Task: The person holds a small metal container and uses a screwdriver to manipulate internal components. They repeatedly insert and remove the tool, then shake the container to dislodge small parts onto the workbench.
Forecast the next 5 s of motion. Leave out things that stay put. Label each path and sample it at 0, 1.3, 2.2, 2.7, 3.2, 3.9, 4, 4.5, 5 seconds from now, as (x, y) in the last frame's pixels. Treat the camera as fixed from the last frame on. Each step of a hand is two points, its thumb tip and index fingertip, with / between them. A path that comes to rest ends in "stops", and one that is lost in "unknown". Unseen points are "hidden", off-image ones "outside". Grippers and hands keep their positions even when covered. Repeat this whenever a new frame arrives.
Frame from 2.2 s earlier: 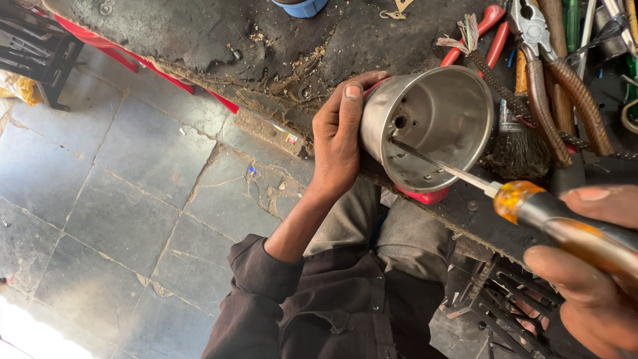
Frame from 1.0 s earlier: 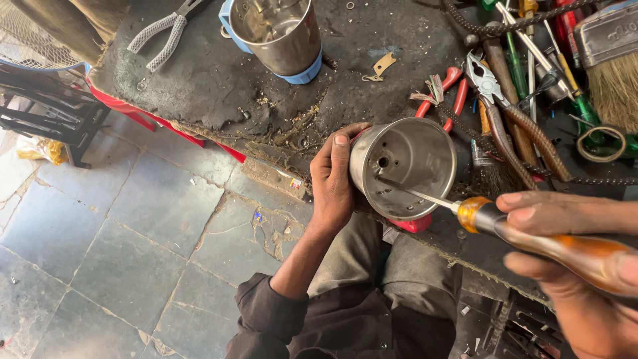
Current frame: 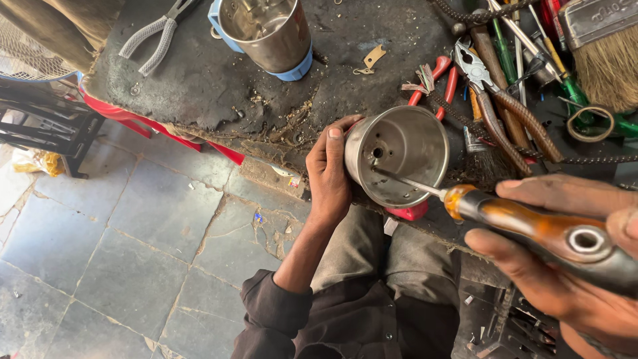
steel mixer jar with red base and handle: (397, 158) (395, 162) (399, 169) (394, 175) (393, 180) (362, 172) (359, 171) (355, 169) (368, 167)
screwdriver with black and amber handle: (461, 201) (473, 125) (433, 136) (433, 136) (433, 136) (433, 136) (433, 136) (422, 150) (413, 146)
left hand: (333, 130)/(357, 120) (335, 131)/(357, 122) (342, 134)/(355, 120) (342, 136)/(349, 119) (343, 138)/(341, 119) (323, 135)/(322, 120) (324, 134)/(323, 121) (304, 133)/(327, 122) (315, 135)/(333, 123)
right hand: (492, 241)/(491, 228) (481, 164)/(507, 165) (439, 190)/(431, 177) (439, 193)/(430, 187) (445, 197)/(431, 191) (406, 217)/(421, 184) (401, 220)/(418, 184) (417, 203)/(427, 174) (404, 219)/(423, 179)

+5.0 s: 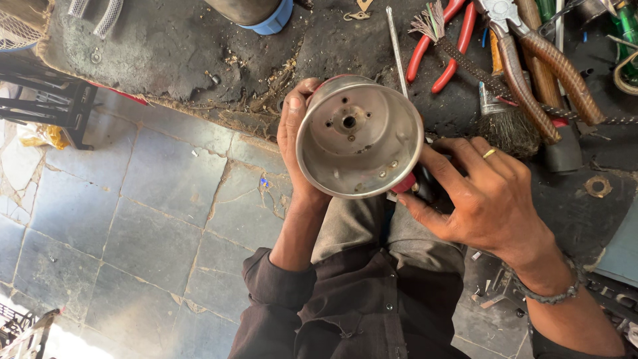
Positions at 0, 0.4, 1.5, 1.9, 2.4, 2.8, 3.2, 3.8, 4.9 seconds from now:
steel mixer jar with red base and handle: (358, 137) (370, 143) (383, 134) (386, 134) (387, 135) (388, 133) (388, 119) (386, 129) (384, 124)
screwdriver with black and amber handle: (410, 112) (410, 112) (582, 87) (514, 219) (487, 215) (474, 210) (461, 205) (442, 211) (456, 195)
left hand: (291, 103)/(313, 85) (301, 101)/(317, 86) (307, 104)/(318, 89) (307, 104)/(320, 88) (308, 104)/(323, 90) (308, 103)/(326, 88) (312, 104)/(328, 84) (311, 104)/(330, 86) (308, 98)/(328, 82)
right hand: (399, 197)/(422, 149) (397, 198)/(427, 159) (516, 216)/(555, 194) (519, 248)/(563, 225) (527, 274)/(575, 251) unknown

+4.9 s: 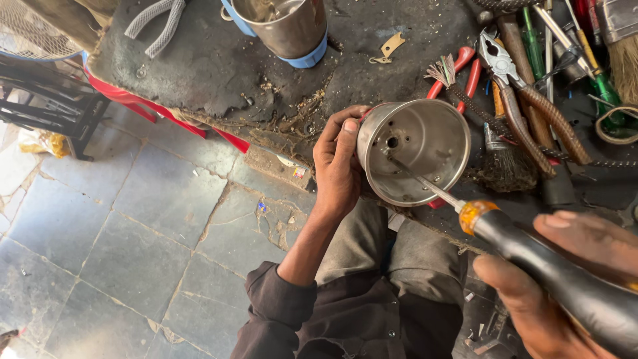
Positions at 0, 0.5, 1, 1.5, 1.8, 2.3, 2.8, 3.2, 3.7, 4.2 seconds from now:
steel mixer jar with red base and handle: (412, 152) (413, 150) (414, 150) (417, 147) (416, 148) (414, 144) (418, 147) (423, 138) stops
screwdriver with black and amber handle: (477, 216) (480, 217) (473, 208) (479, 209) (492, 206) (489, 195) (537, 165) outside (445, 71) (413, 85)
right hand: (515, 282)/(549, 261) (489, 261)/(484, 200) (520, 260)/(539, 248) (522, 262)/(531, 225) (493, 248)/(550, 229) (531, 228)/(556, 228) (529, 193)/(581, 201) (524, 113)/(589, 123) (486, 98)/(502, 85) (470, 121)/(467, 92)

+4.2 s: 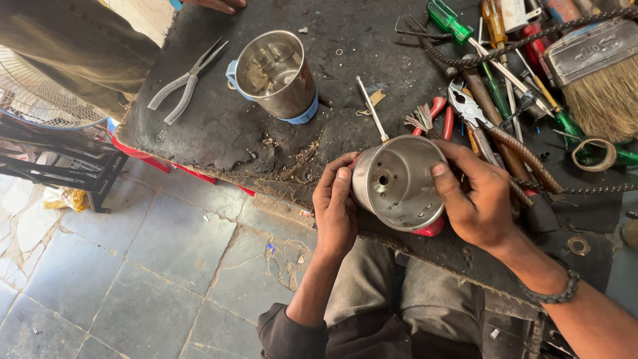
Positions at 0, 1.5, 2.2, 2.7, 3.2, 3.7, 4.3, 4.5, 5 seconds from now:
steel mixer jar with red base and handle: (402, 182) (427, 175) (432, 189) (433, 192) (430, 189) (427, 190) (415, 191) (387, 173) (388, 165)
left hand: (341, 170)/(355, 156) (355, 182)/(352, 161) (371, 158)/(378, 136) (374, 146)/(397, 137) (366, 150)/(374, 134) (368, 183)/(375, 147) (404, 204)/(376, 147) (391, 194)/(356, 143) (386, 184)/(349, 141)
right hand: (437, 167)/(433, 144) (483, 161)/(480, 138) (489, 182)/(493, 157) (492, 184)/(495, 161) (488, 179)/(491, 156) (484, 173)/(485, 151) (474, 184)/(468, 150) (434, 222)/(454, 154) (419, 207)/(439, 172)

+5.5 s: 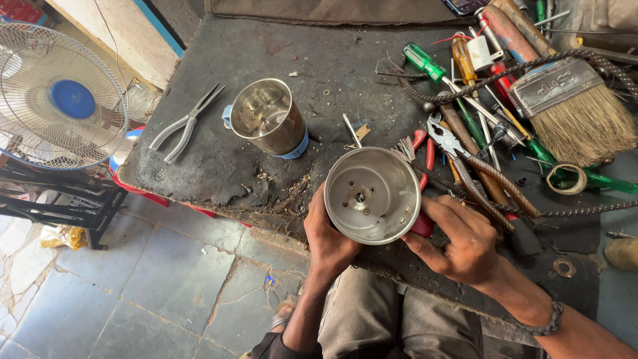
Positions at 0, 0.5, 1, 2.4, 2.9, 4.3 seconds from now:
steel mixer jar with red base and handle: (372, 196) (373, 196) (372, 199) (316, 187) (359, 199) (318, 166)
screwdriver with black and amber handle: (368, 164) (368, 164) (368, 164) (368, 164) (421, 159) (413, 155)
left hand: (373, 215)/(338, 174) (375, 218)/(339, 176) (374, 220)/(342, 179) (340, 208)/(319, 190) (363, 207)/(319, 168) (361, 203)/(339, 189)
right hand: (404, 234)/(418, 205) (403, 236)/(420, 205) (404, 234)/(421, 206) (384, 242)/(391, 201) (480, 184)/(498, 160) (411, 203)/(417, 189)

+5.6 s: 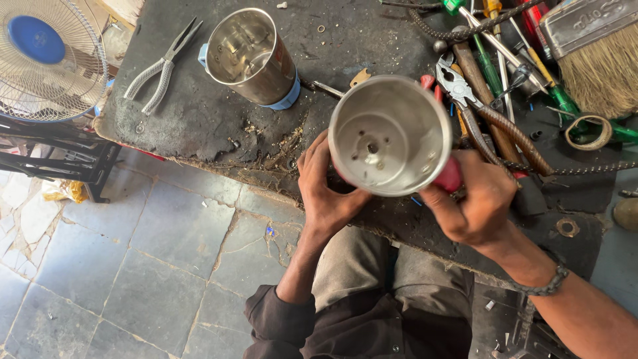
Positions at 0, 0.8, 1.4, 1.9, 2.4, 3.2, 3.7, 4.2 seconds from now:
steel mixer jar with red base and handle: (388, 138) (463, 91) (463, 96) (461, 103) (431, 117) (415, 142) (419, 130) (416, 126)
left hand: (372, 177)/(338, 133) (359, 161)/(342, 141) (356, 160)/(346, 144) (353, 158)/(345, 146) (348, 155)/(342, 141) (377, 172)/(357, 128) (352, 151)/(343, 131) (361, 168)/(337, 136)
right hand: (426, 179)/(441, 159) (507, 128)/(466, 152) (508, 137)/(461, 154) (522, 139)/(465, 159) (459, 162)/(465, 145) (439, 194)/(470, 158) (441, 185)/(467, 154) (437, 178)/(466, 147)

